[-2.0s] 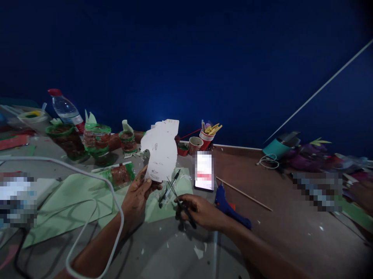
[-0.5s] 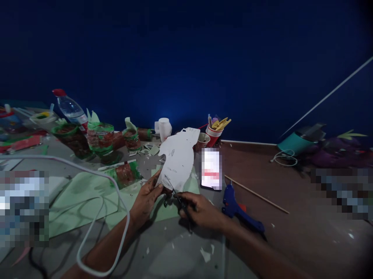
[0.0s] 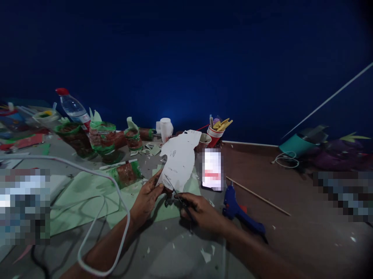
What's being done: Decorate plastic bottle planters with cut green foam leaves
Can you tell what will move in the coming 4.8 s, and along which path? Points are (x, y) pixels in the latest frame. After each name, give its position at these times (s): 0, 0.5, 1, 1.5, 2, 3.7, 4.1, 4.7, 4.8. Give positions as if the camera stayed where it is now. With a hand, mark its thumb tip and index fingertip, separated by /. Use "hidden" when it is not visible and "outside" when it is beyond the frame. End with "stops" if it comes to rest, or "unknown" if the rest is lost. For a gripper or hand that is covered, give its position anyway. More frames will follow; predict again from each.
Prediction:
black-handled scissors: (178, 196) (177, 195) (177, 195) (177, 195) (178, 195) (178, 194) (186, 189) (199, 187) (199, 185)
small white paper piece: hidden hidden hidden hidden hidden (165, 188) (164, 181) stops
left hand: (166, 183)/(167, 168) (166, 184)/(167, 168) (165, 184)/(168, 171) (165, 184)/(170, 171) (167, 185)/(171, 173) (169, 195)/(173, 184) (163, 182)/(163, 175) stops
right hand: (181, 212)/(173, 202) (179, 211)/(173, 205) (178, 210)/(173, 204) (178, 210)/(175, 206) (182, 209)/(177, 204) (182, 208)/(174, 200) (189, 199)/(181, 193) (201, 191)/(192, 182) (201, 190)/(194, 181)

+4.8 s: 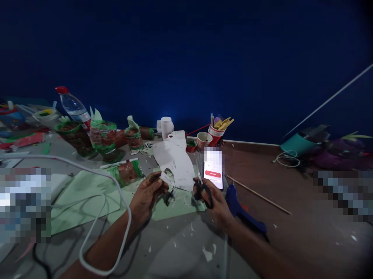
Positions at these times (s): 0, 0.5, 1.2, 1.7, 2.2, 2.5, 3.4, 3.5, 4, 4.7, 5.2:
black-handled scissors: (200, 184) (187, 191) (185, 192) (184, 192) (184, 193) (184, 193) (188, 190) (187, 191) (182, 195) stops
small white paper piece: (167, 179) (167, 181) (171, 184) (171, 185) (171, 185) (171, 186) (167, 180) stops
left hand: (164, 180)/(163, 175) (166, 179)/(163, 179) (174, 186)/(171, 186) (175, 186)/(173, 191) (175, 186)/(174, 192) (175, 186)/(174, 192) (170, 182)/(166, 188) (169, 181)/(165, 182) (166, 178)/(165, 176) stops
right hand: (203, 189)/(195, 180) (187, 204)/(183, 194) (185, 205)/(181, 195) (184, 205)/(180, 197) (184, 205)/(179, 198) (183, 205)/(179, 198) (193, 198)/(185, 194) (194, 200)/(184, 196) (184, 206)/(182, 203) (182, 207)/(181, 205) (181, 209)/(179, 205)

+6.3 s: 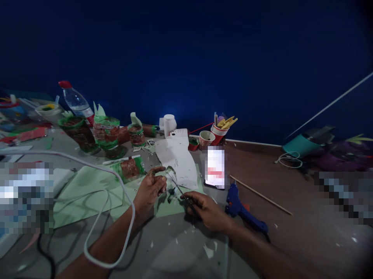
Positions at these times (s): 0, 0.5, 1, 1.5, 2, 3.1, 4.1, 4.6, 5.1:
black-handled scissors: (182, 194) (182, 194) (189, 188) (188, 189) (186, 190) (190, 188) (182, 196) stops
small white paper piece: (169, 177) (169, 177) (169, 176) (169, 177) (170, 177) (172, 185) stops
left hand: (168, 175)/(164, 169) (169, 176)/(164, 170) (167, 175)/(164, 171) (166, 175)/(163, 177) (169, 178)/(163, 177) (173, 185)/(167, 180) stops
right hand: (184, 206)/(180, 200) (184, 206)/(181, 200) (198, 199)/(187, 194) (195, 201)/(185, 197) (189, 202)/(185, 198) (194, 197)/(186, 193) (187, 212)/(182, 204) stops

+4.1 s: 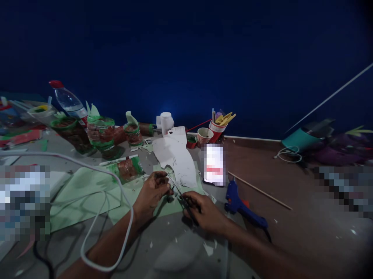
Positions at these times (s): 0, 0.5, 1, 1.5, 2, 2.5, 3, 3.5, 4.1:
small white paper piece: (171, 182) (171, 182) (171, 182) (169, 182) (165, 177) (164, 177) (166, 178) (166, 178) (170, 181)
left hand: (172, 185)/(165, 176) (173, 186)/(166, 177) (173, 186)/(166, 177) (169, 183)/(164, 175) (166, 178)/(162, 177) (167, 180)/(162, 169) (165, 177)/(161, 173) (163, 176)/(160, 178) (170, 180)/(166, 182)

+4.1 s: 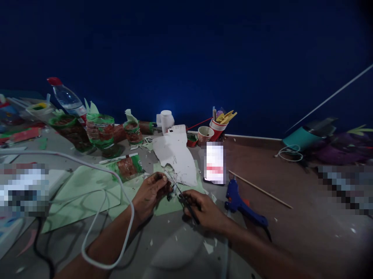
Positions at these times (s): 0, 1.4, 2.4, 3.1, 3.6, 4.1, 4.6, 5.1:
left hand: (170, 179)/(166, 181) (172, 179)/(167, 182) (169, 179)/(164, 177) (174, 185)/(169, 181) (174, 185)/(169, 182) (172, 182)/(166, 180) (172, 180)/(167, 177) (170, 178)/(165, 175)

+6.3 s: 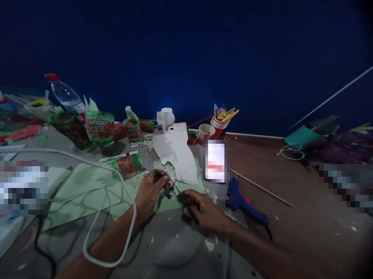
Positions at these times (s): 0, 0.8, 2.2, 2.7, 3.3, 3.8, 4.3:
black-handled scissors: (180, 194) (180, 194) (185, 188) (184, 188) (182, 192) stops
right hand: (185, 209)/(180, 201) (184, 208)/(179, 202) (188, 195)/(182, 194) (185, 200)/(182, 196) (184, 206)/(181, 201) (184, 209)/(180, 202) (182, 205)/(180, 199)

